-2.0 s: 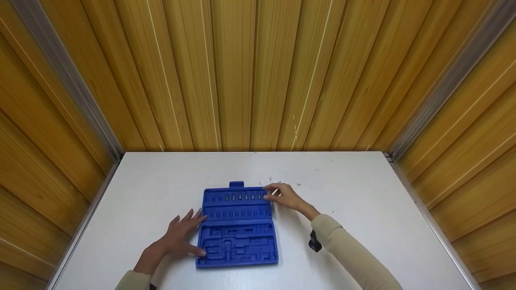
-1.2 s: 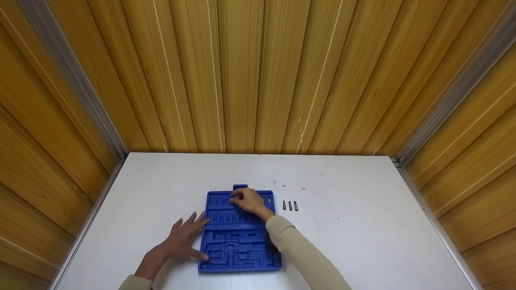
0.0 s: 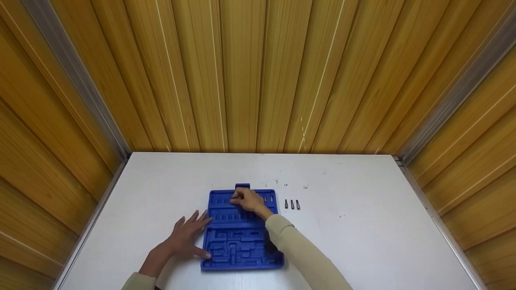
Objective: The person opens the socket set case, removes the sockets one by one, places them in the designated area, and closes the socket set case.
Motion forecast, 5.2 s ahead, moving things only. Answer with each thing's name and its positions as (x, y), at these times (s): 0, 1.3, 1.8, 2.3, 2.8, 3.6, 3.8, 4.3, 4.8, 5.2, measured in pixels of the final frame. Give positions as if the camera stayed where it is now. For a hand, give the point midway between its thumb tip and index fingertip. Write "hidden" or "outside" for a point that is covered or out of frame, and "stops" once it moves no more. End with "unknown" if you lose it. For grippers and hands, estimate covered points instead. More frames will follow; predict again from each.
small metal bit socket: (235, 198) (290, 194) (304, 195) (307, 201) (303, 203) stops
right hand: (237, 203) (293, 195) (307, 198) (310, 203) (306, 207) (303, 201) (293, 197) (254, 198) (246, 199) (244, 201)

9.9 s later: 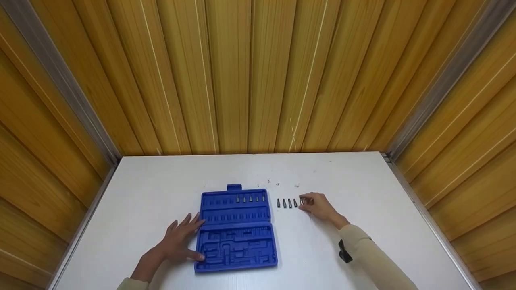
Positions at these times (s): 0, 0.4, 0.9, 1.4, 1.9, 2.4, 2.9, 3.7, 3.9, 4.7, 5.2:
small metal bit socket: (238, 200) (238, 200) (238, 200) (238, 200) (238, 200) (239, 199) (239, 198) (239, 198) (239, 198) (249, 194) (263, 194)
right hand: (304, 204) (303, 204) (301, 200) (266, 197) (244, 199) (242, 200) (244, 199) (241, 202) (242, 203) (252, 197) (265, 198)

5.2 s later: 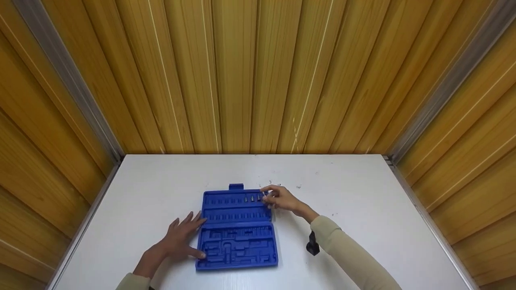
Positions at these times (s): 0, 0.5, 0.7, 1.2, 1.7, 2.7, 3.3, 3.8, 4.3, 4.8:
small metal bit socket: (264, 194) (284, 195) (291, 194) (302, 199) (304, 202) stops
right hand: (267, 198) (287, 198) (294, 198) (304, 203) (306, 205) (299, 201) (261, 203) (250, 199) stops

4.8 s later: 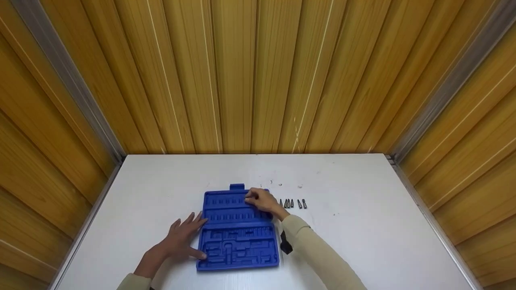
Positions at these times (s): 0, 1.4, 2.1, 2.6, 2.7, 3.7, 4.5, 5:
small metal bit socket: (248, 197) (259, 197) (280, 194) (297, 194) (299, 194) (312, 203) stops
right hand: (251, 202) (260, 196) (281, 196) (298, 198) (300, 197) (313, 206) (313, 204) (302, 200)

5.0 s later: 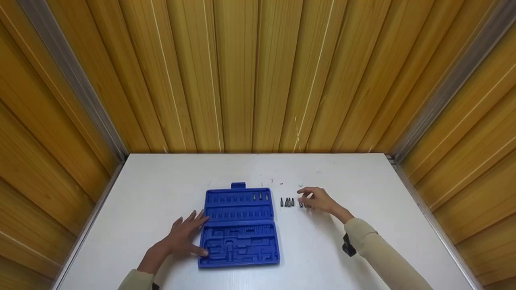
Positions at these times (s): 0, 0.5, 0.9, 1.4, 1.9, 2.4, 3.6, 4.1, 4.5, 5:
small metal bit socket: (255, 197) (255, 197) (255, 197) (255, 196) (256, 196) (256, 195) (257, 188) (265, 189) (274, 192) (281, 195)
right hand: (303, 199) (273, 198) (257, 199) (257, 197) (258, 198) (258, 199) (258, 189) (267, 191) (274, 195) (284, 198)

